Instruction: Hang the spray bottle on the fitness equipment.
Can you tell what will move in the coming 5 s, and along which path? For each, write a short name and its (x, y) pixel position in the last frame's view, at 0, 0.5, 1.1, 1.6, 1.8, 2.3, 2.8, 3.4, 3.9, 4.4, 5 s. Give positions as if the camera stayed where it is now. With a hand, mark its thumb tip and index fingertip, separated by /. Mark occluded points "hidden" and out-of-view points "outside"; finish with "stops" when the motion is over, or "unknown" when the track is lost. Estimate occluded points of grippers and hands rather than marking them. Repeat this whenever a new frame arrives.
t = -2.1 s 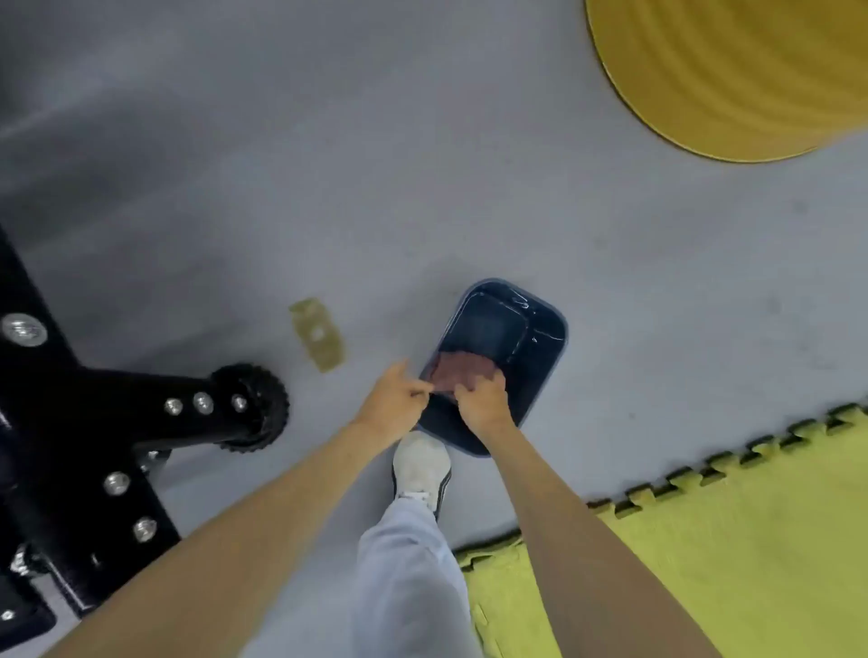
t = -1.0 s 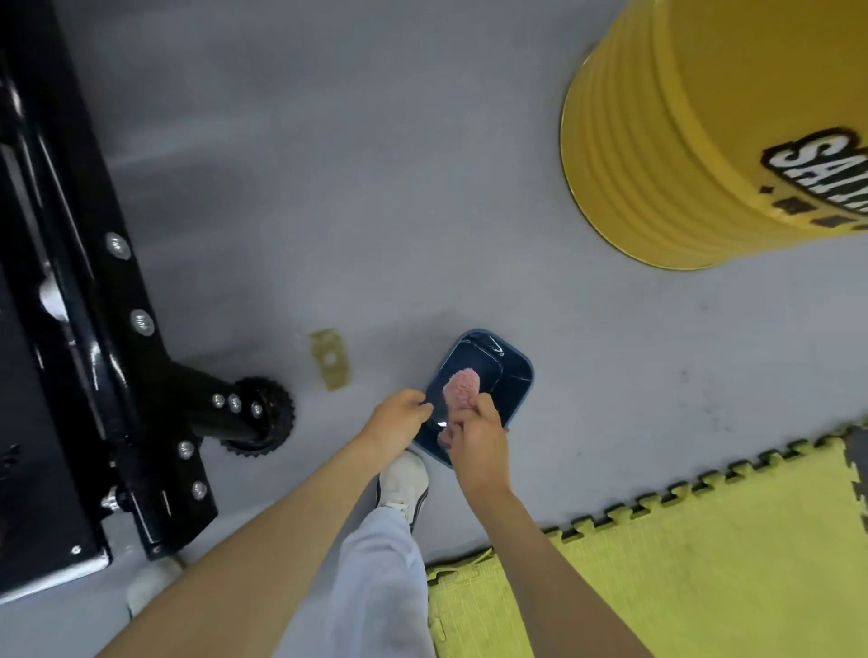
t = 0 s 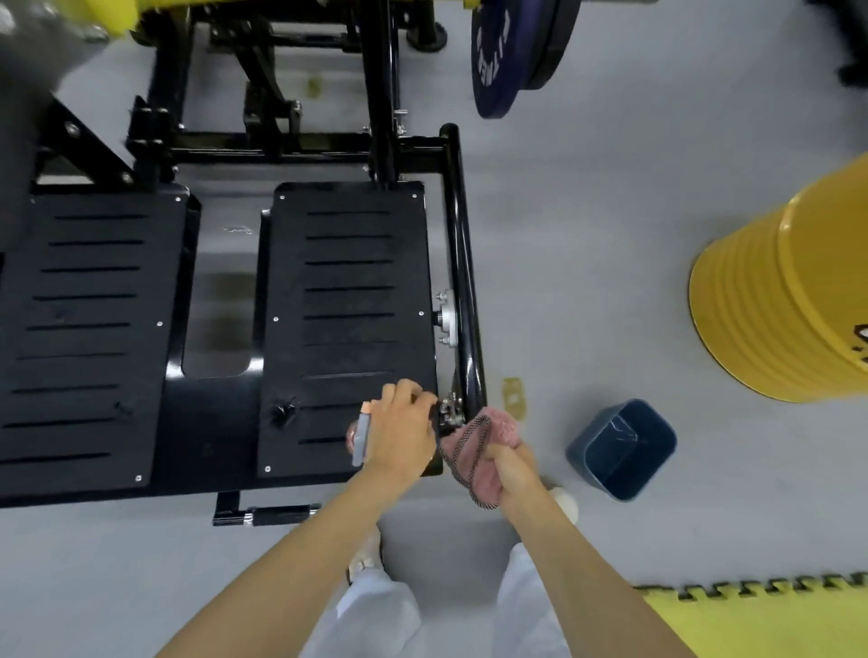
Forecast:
pink cloth: (477, 453) (445, 475) (586, 364) outside outside hidden hidden hidden hidden hidden hidden
pink spray bottle: (362, 434) (380, 427) (391, 302) hidden hidden hidden hidden hidden hidden hidden hidden
left hand: (425, 416)/(432, 392) (378, 425)/(369, 420) (409, 259)/(387, 254) unknown
right hand: (479, 454)/(478, 441) (442, 465)/(441, 462) (533, 319)/(530, 335) outside outside unknown

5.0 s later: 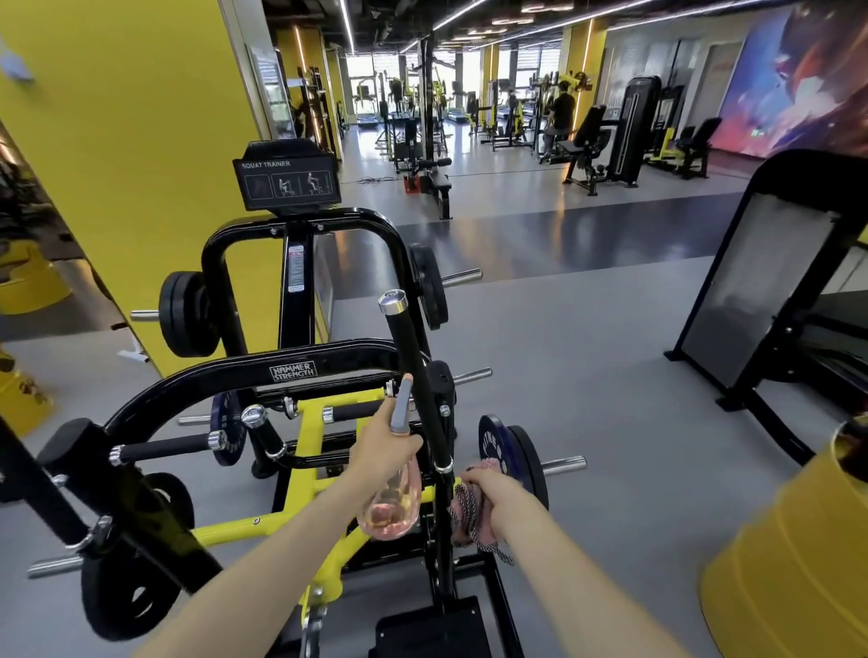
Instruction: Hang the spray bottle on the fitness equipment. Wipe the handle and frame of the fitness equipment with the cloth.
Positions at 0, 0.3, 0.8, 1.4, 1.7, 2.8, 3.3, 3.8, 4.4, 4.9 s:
pink cloth: (473, 509) (488, 520) (509, 532) (510, 533) (496, 490) (483, 416) (475, 419) (479, 438) (458, 470) (340, 353)
pink spray bottle: (392, 478) (418, 510) (441, 526) (452, 531) (429, 496) (434, 302) (430, 302) (439, 334) stops
left hand: (416, 446)/(417, 413) (436, 489)/(434, 464) (446, 515)/(444, 496) (457, 518)/(447, 512) (421, 491)/(415, 474) (449, 327)/(445, 318) (458, 335)/(444, 306) (394, 391)/(390, 391) (466, 454)/(460, 447) (341, 321)/(345, 322)
right hand: (456, 480)/(461, 493) (472, 493)/(475, 504) (492, 506)/(501, 512) (494, 510)/(500, 516) (480, 462)/(483, 473) (474, 388)/(475, 398) (480, 392)/(479, 397) (477, 418)/(477, 424) (455, 408)/(453, 426) (409, 327)/(416, 308)

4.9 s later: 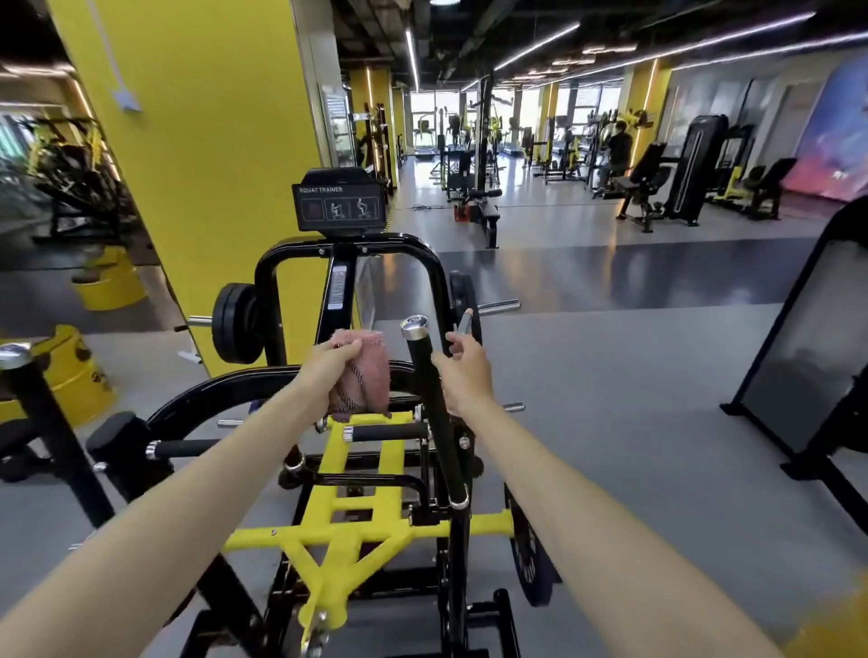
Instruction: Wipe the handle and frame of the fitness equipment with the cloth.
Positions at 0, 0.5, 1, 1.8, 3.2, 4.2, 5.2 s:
pink cloth: (359, 373) (436, 320) (418, 325) (414, 326) (413, 398) (413, 382) (440, 488)
left hand: (363, 342)/(368, 343) (433, 313)/(442, 334) (404, 335)/(424, 314) (420, 357)/(430, 352) (413, 401)/(421, 418) (417, 388)/(415, 359) (445, 489)/(454, 474)
right hand: (429, 353)/(439, 335) (416, 352)/(416, 352) (417, 351)/(416, 353) (435, 357)/(429, 369) (446, 367)/(422, 351) (409, 332)/(408, 327) (412, 336)/(412, 327)

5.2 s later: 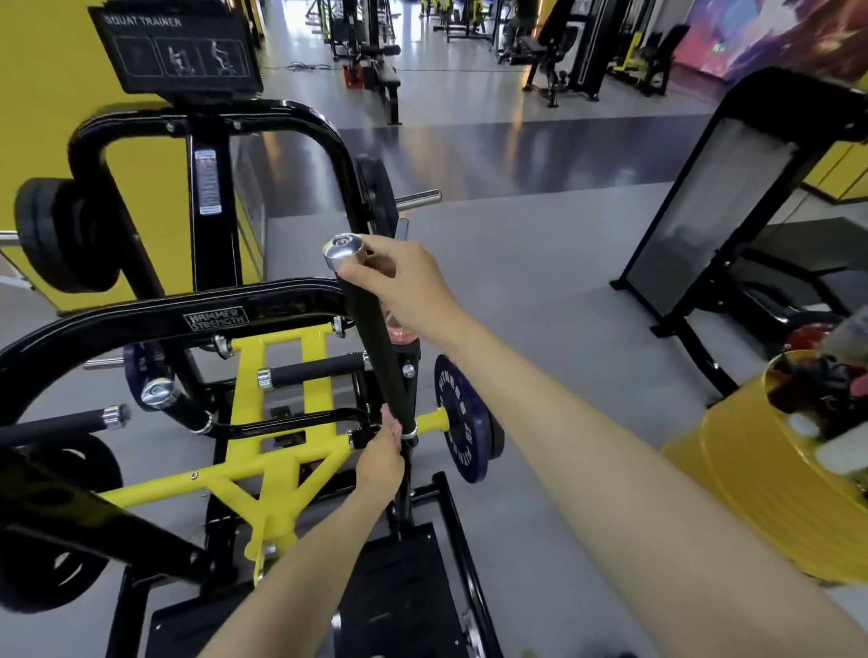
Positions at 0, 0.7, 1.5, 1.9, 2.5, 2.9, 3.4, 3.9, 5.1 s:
pink cloth: (389, 426) (393, 434) (326, 316) (302, 267) (339, 342) (360, 386) (379, 424) (382, 427) (306, 260)
left hand: (395, 427)/(402, 408) (385, 416)/(389, 403) (312, 282)/(324, 276) (295, 253)/(322, 229) (335, 329)/(362, 322) (360, 377)/(370, 386) (376, 413)/(383, 419) (385, 413)/(408, 414) (301, 229)/(329, 205)
right hand: (343, 266)/(340, 251) (335, 265)/(341, 263) (336, 262)/(335, 269) (322, 256)/(337, 243) (329, 262)/(326, 252) (332, 263)/(332, 244) (340, 266)/(339, 246) (338, 268)/(343, 240) (384, 180)/(371, 231)

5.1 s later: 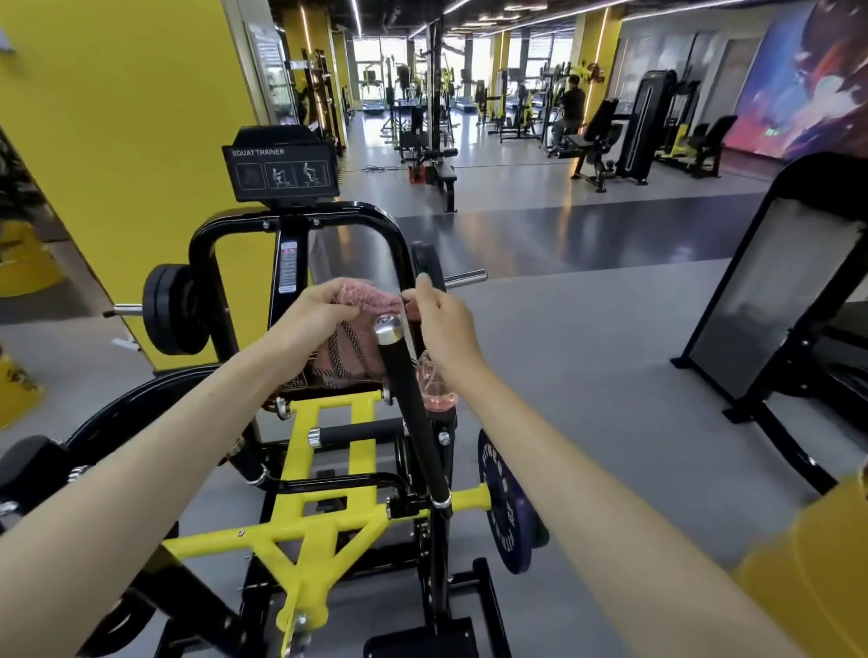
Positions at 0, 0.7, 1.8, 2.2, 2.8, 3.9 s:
pink cloth: (355, 334) (452, 326) (434, 448) (442, 491) (446, 518) (395, 350)
left hand: (354, 310)/(377, 291) (367, 287)/(396, 260) (386, 294)/(412, 311) (378, 296)/(412, 316) (377, 294)/(404, 318) (388, 294)/(394, 335)
right hand: (420, 273)/(410, 312) (463, 309)/(462, 300) (440, 434)/(421, 431) (443, 465)/(443, 479) (453, 486)/(445, 496) (392, 362)/(408, 323)

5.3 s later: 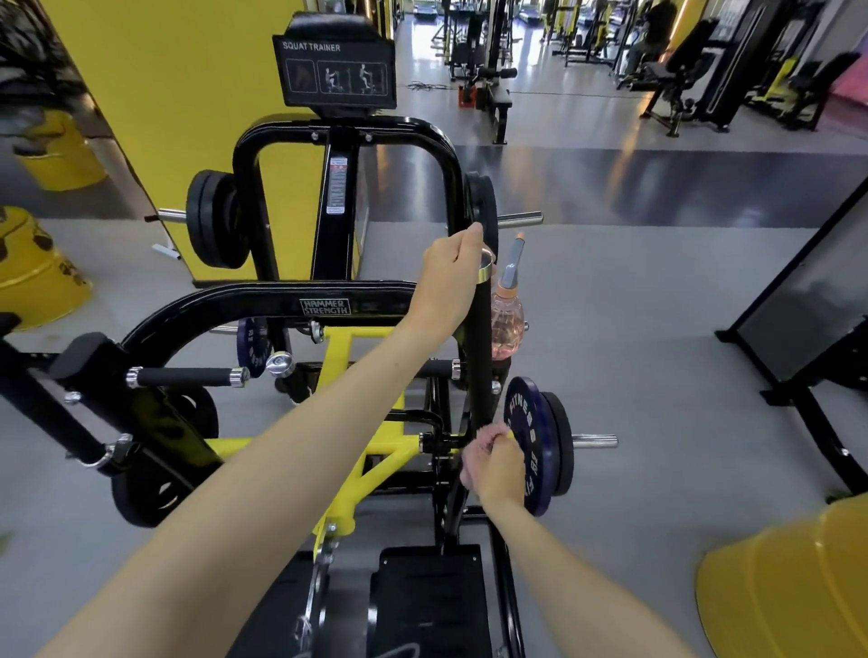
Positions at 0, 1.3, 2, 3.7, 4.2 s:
pink cloth: (477, 454) (491, 341) (461, 285) (486, 442) hidden
left hand: (473, 222)/(487, 267) (470, 211)/(501, 251) (413, 263)/(458, 268) (468, 436)/(484, 443) unknown
right hand: (487, 438)/(476, 449) (507, 315)/(500, 323) (476, 309)/(455, 277) (502, 467)/(496, 448) (501, 458)/(502, 444)

